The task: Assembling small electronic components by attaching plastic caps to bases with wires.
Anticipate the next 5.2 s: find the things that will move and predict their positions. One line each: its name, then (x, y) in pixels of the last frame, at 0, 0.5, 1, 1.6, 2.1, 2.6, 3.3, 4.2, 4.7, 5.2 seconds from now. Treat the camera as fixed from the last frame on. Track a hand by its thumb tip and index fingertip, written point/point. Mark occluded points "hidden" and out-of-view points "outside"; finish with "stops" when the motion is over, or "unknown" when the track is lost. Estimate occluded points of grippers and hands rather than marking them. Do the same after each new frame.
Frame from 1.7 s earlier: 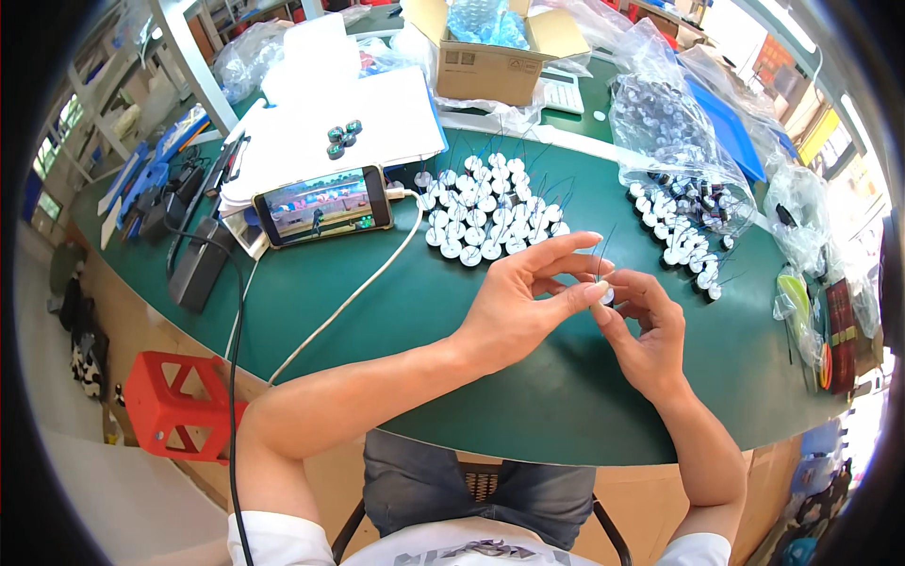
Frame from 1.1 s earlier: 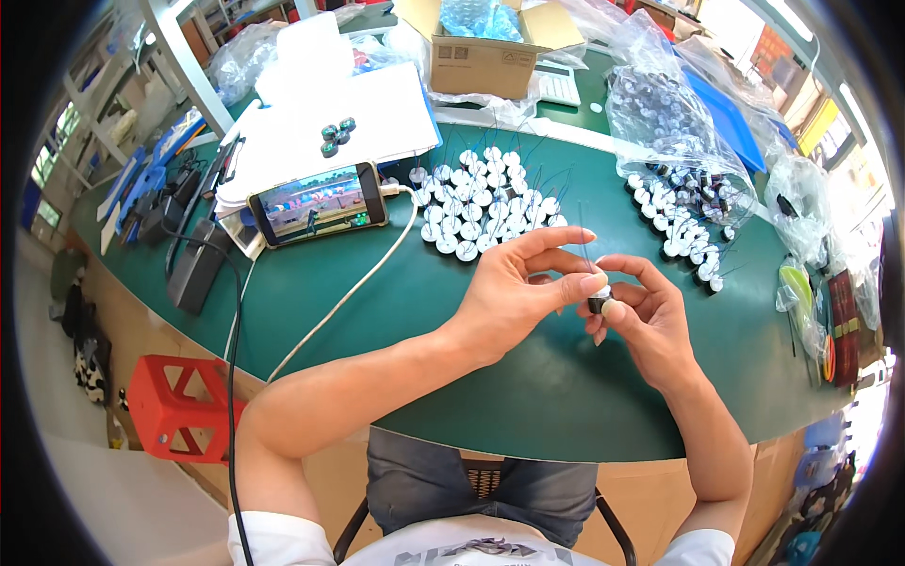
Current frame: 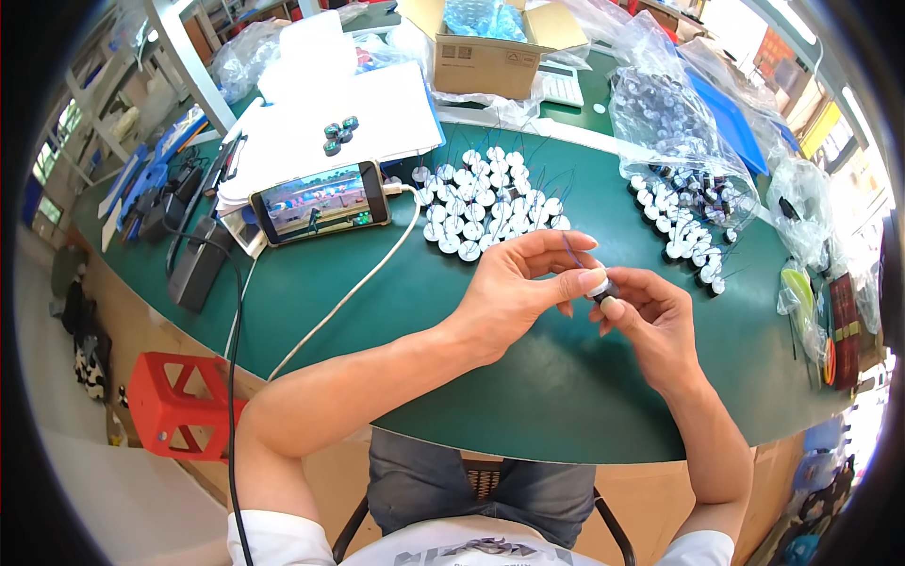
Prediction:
white-capped black component with wires: (601, 289) (600, 281) (603, 286) (610, 288) (611, 291) (609, 290) (582, 289) (568, 278) (561, 272) (546, 255)
left hand: (592, 279)/(593, 249) (580, 271)/(578, 257) (584, 276)/(585, 255) (586, 284)/(585, 260) (583, 287)/(583, 264) (585, 290)/(586, 271) (588, 292)/(594, 273) (570, 290)/(581, 250) (582, 289)/(615, 248) (597, 360)/(613, 299)
right hand: (605, 303)/(599, 271) (599, 303)/(602, 265) (598, 306)/(601, 277) (598, 307)/(610, 271) (596, 311)/(613, 271) (598, 307)/(612, 273) (583, 308)/(592, 280) (602, 307)/(607, 278) (608, 305)/(612, 277) (686, 260)/(701, 233)

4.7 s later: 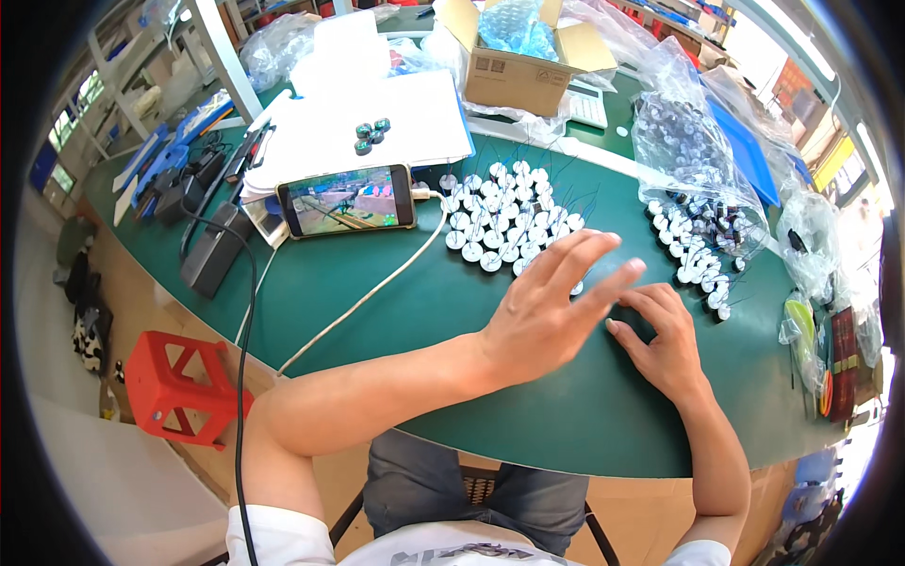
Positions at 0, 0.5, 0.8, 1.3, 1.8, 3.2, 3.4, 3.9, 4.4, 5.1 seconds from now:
white-capped black component with wires: (575, 287) (562, 270) (560, 250) stops
white-capped black component with wires: (714, 300) (714, 300) hidden hidden hidden (721, 277) (682, 298) (623, 330) (622, 335) (621, 322)
left hand: (594, 304)/(630, 267) (603, 374)/(623, 316) (606, 355)/(613, 293) (604, 350)/(607, 289) (603, 351)/(604, 296) (613, 348)/(619, 296) (630, 345)/(631, 284) (629, 346)/(632, 296) (625, 346)/(636, 296) (627, 334)/(636, 291)
right hand: (617, 322)/(623, 295) (695, 283)/(711, 258) (703, 300)/(733, 244) (711, 306)/(733, 233) (713, 307)/(734, 228) (715, 291)/(745, 224) (675, 310)/(705, 239) (622, 339)/(645, 281) (616, 344)/(640, 292) (622, 337)/(670, 287)

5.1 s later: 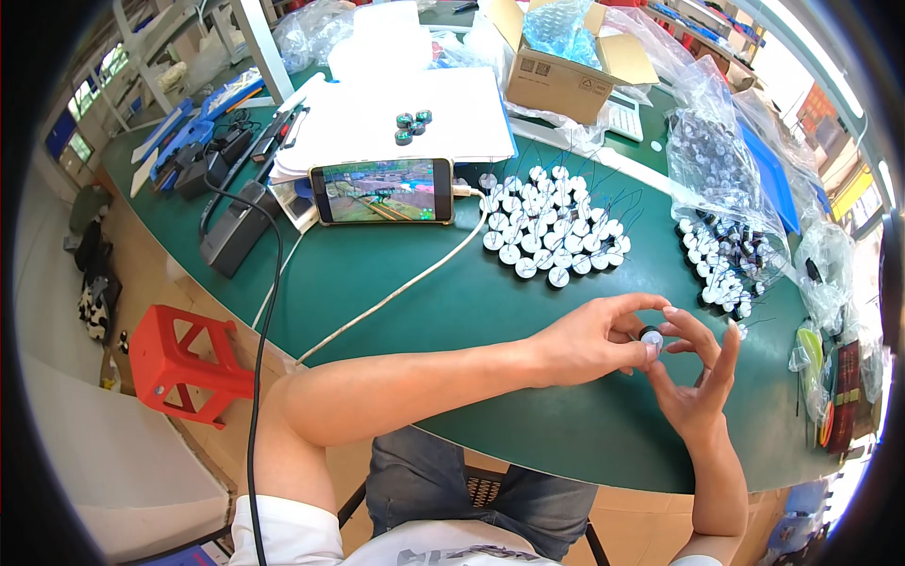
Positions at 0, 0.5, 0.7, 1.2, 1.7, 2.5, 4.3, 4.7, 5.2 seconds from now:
left hand: (656, 350)/(666, 309) (653, 351)/(663, 306) (654, 352)/(663, 306) (656, 350)/(665, 310) (657, 354)/(665, 313) (657, 346)/(667, 305) (650, 349)/(665, 306) (654, 333)/(655, 311) (653, 331)/(654, 314)
right hand: (649, 352)/(703, 309) (647, 354)/(659, 325) (649, 352)/(658, 326) (649, 348)/(659, 327) (647, 350)/(659, 325) (645, 351)/(657, 322) (637, 355)/(650, 329) (642, 349)/(660, 315) (649, 342)/(663, 314)

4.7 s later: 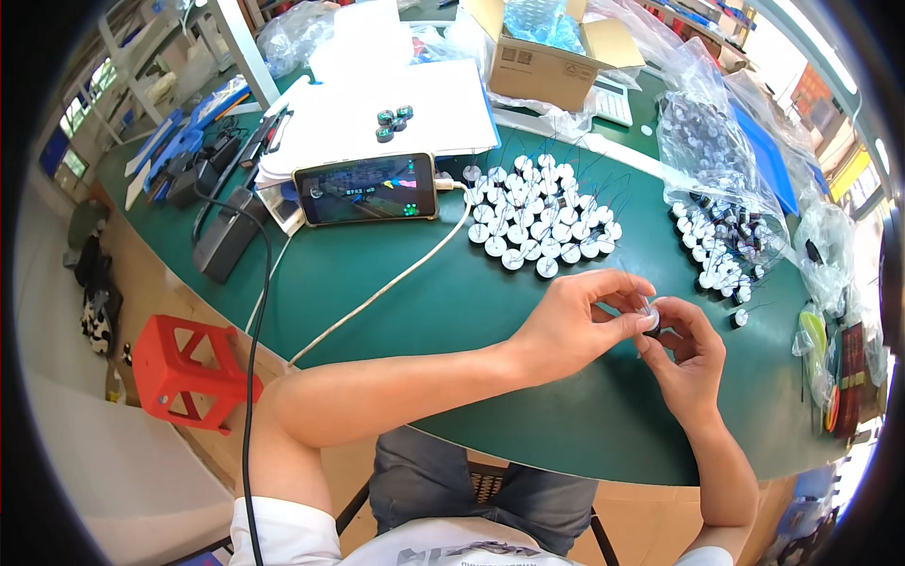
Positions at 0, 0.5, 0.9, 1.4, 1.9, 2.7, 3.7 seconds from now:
left hand: (648, 321)/(649, 298) (647, 320)/(648, 301) (648, 317)/(647, 303) (649, 319)/(646, 300) (633, 294)/(632, 252) (630, 303)/(625, 262) (635, 316)/(629, 268)

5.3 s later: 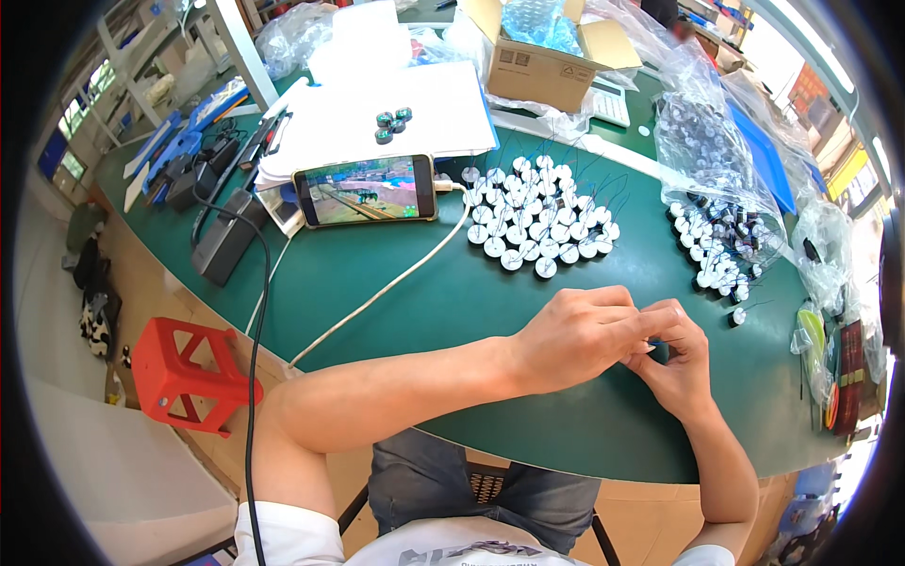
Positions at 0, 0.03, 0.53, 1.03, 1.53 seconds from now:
left hand: (639, 344)/(679, 308) (638, 344)/(678, 308) (626, 338)/(659, 301) (622, 335)/(651, 301) (629, 323)/(674, 298)

